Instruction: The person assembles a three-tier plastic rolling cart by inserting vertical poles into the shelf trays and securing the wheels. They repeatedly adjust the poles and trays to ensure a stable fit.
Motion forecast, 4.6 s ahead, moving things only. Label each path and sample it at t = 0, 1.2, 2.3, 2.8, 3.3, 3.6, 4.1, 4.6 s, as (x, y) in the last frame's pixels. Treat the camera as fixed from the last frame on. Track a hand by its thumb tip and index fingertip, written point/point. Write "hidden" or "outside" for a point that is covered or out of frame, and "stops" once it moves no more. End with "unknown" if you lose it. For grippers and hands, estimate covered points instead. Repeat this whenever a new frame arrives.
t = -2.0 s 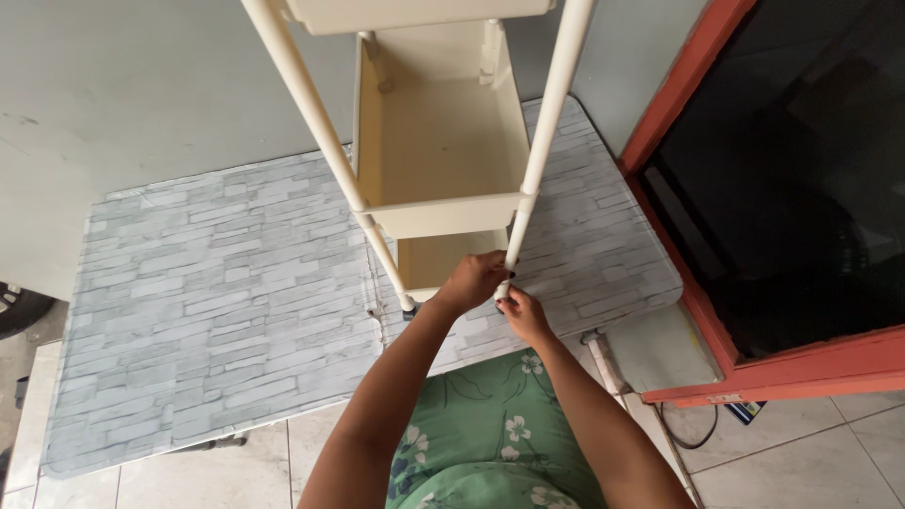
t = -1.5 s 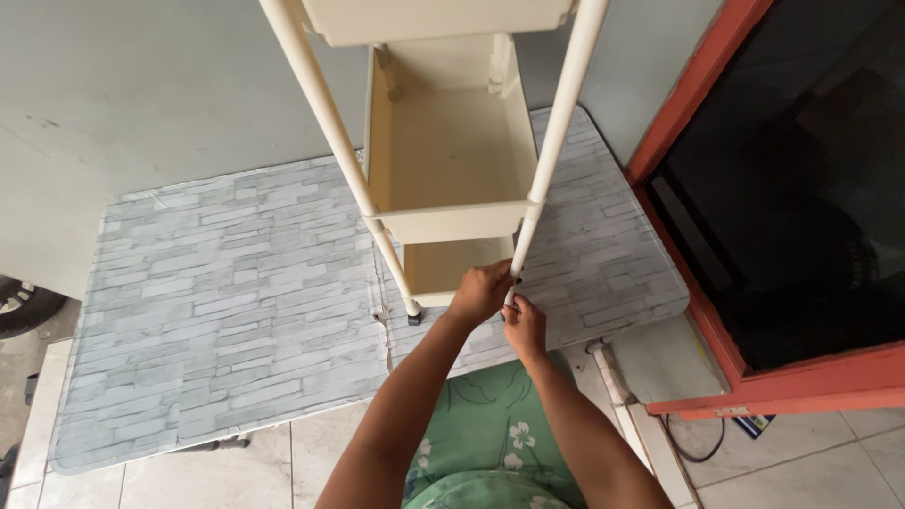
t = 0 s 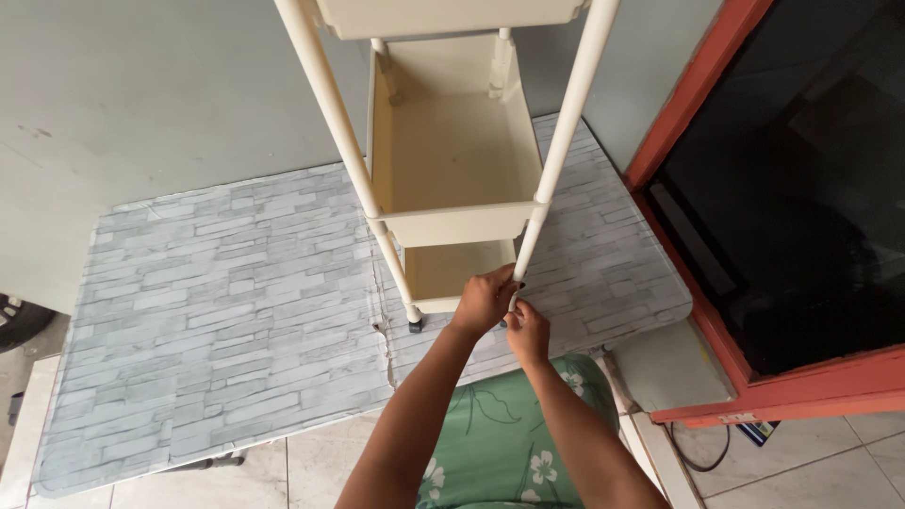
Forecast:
cream three-tier plastic rolling cart: (452, 153) (459, 157) (428, 158) (428, 173) (429, 170) stops
left hand: (518, 285)/(517, 276) (395, 310)/(391, 285) (389, 359)/(385, 348) (396, 349)/(390, 328) (397, 344)/(390, 328) stops
right hand: (508, 313)/(511, 302) (511, 299)/(513, 277) (434, 318)/(425, 297) (392, 316)/(370, 301) (384, 314)/(373, 309) stops

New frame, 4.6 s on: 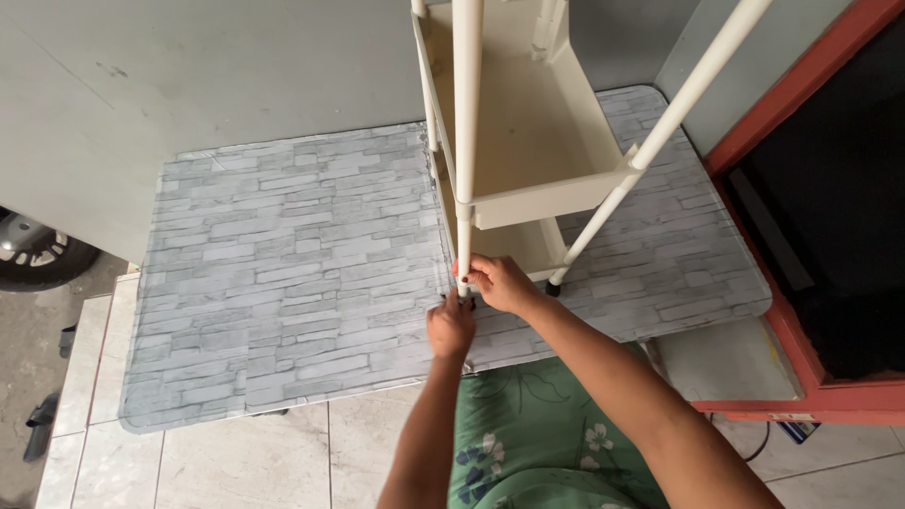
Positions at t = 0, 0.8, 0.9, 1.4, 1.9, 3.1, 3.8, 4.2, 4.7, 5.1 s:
cream three-tier plastic rolling cart: (527, 124) (522, 120) (524, 119) (527, 116) (531, 124) (548, 122) (566, 134) stops
left hand: (467, 302)/(461, 289) (452, 297)/(445, 268) (456, 294)/(452, 264) (464, 276)/(467, 256) (464, 279)/(464, 259) (556, 299)/(556, 283) (550, 304)/(555, 291) stops
right hand: (466, 274)/(455, 268) (561, 280)/(550, 274) (582, 276)/(570, 273) (575, 257)/(566, 240) (573, 258)/(569, 248) (638, 223)/(632, 208) (567, 317)/(573, 301) (537, 314)/(560, 303) stops

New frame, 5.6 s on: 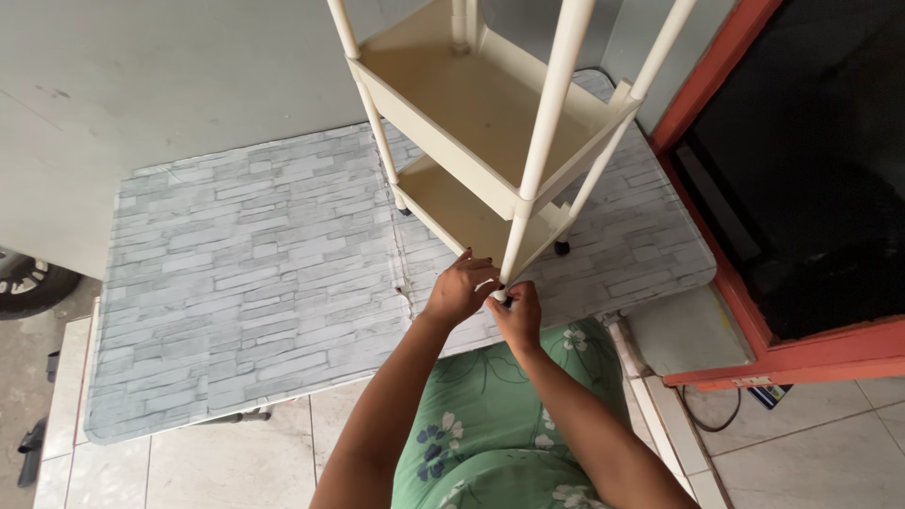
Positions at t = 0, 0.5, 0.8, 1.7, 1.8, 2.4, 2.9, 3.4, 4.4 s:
cream three-tier plastic rolling cart: (488, 116) (487, 117) (487, 118) (463, 120) (453, 127) (445, 140) stops
left hand: (495, 286)/(498, 277) (494, 287)/(496, 280) (495, 286)/(496, 280) (444, 290)/(449, 278) (431, 292)/(436, 277) (433, 304)/(423, 292) (468, 290)/(471, 275) stops
right hand: (487, 300)/(511, 292) (491, 298)/(508, 296) (490, 299)/(507, 296) (554, 275)/(553, 262) (534, 279)/(537, 261) (505, 291)/(516, 278) (501, 292)/(510, 286) (503, 295)/(507, 289) (513, 296)/(526, 271)

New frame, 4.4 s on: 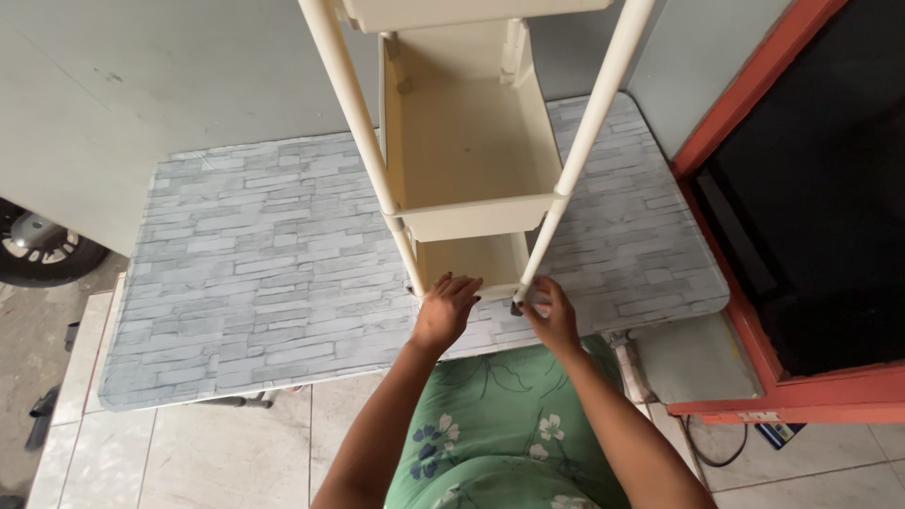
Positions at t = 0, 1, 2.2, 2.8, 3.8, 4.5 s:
cream three-tier plastic rolling cart: (470, 146) (476, 152) (472, 137) (460, 146) (425, 132) (445, 131)
left hand: (475, 296)/(479, 281) (439, 296)/(431, 276) (422, 187)/(443, 189) (417, 237)/(390, 195) (467, 235)/(467, 223) (448, 195)/(463, 179)
right hand: (523, 303)/(538, 279) (555, 266)/(554, 245) (581, 67)/(606, 127) (577, 115)/(626, 83) (516, 181)/(502, 181) (485, 249)/(503, 236)

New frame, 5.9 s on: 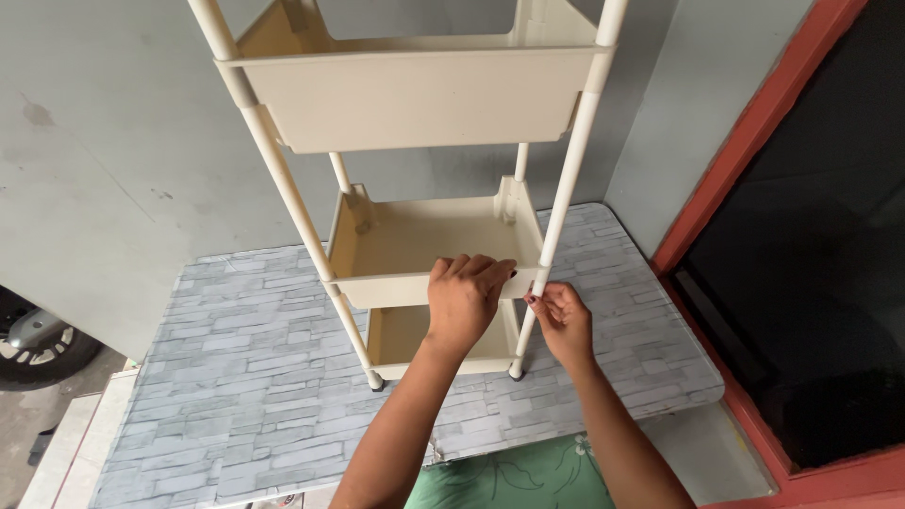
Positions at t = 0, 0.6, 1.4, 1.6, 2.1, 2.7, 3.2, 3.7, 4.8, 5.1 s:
cream three-tier plastic rolling cart: (436, 246) (434, 245) (435, 245) (434, 245) (435, 244) (436, 246) (436, 247) (437, 249) (462, 246) (461, 246)
left hand: (505, 272)/(511, 265) (504, 272)/(509, 266) (505, 273)/(510, 266) (505, 272)/(510, 266) (506, 272)/(511, 266) (507, 274)/(512, 267) (508, 273)/(511, 267) (507, 274)/(512, 268) (390, 349)/(378, 336) (393, 352)/(405, 336)
right hand: (533, 299)/(537, 291) (531, 299)/(531, 297) (530, 304)/(525, 296) (530, 304)/(527, 296) (533, 307)/(525, 297) (533, 309)/(524, 304) (533, 308)/(525, 300) (530, 324)/(524, 314) (554, 297)/(551, 288) (553, 279)/(555, 266)

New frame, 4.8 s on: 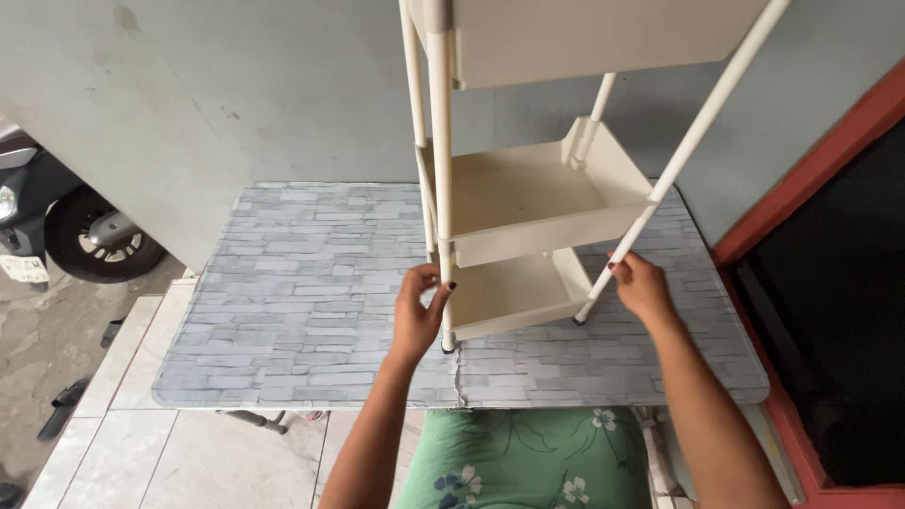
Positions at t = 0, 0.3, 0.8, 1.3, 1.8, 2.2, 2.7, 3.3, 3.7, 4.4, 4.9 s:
left hand: (449, 284)/(438, 271) (450, 288)/(463, 276) (454, 295)/(462, 286) (460, 292)/(458, 285) (475, 279)/(450, 299) (477, 291)/(448, 299) (469, 267)/(458, 295) (477, 281)/(455, 300) (475, 286)/(455, 310) (471, 290)/(463, 307) (472, 291)/(458, 316)
right hand: (612, 265)/(610, 256) (624, 240)/(628, 228) (568, 226)/(557, 216) (569, 224)/(560, 216) stops

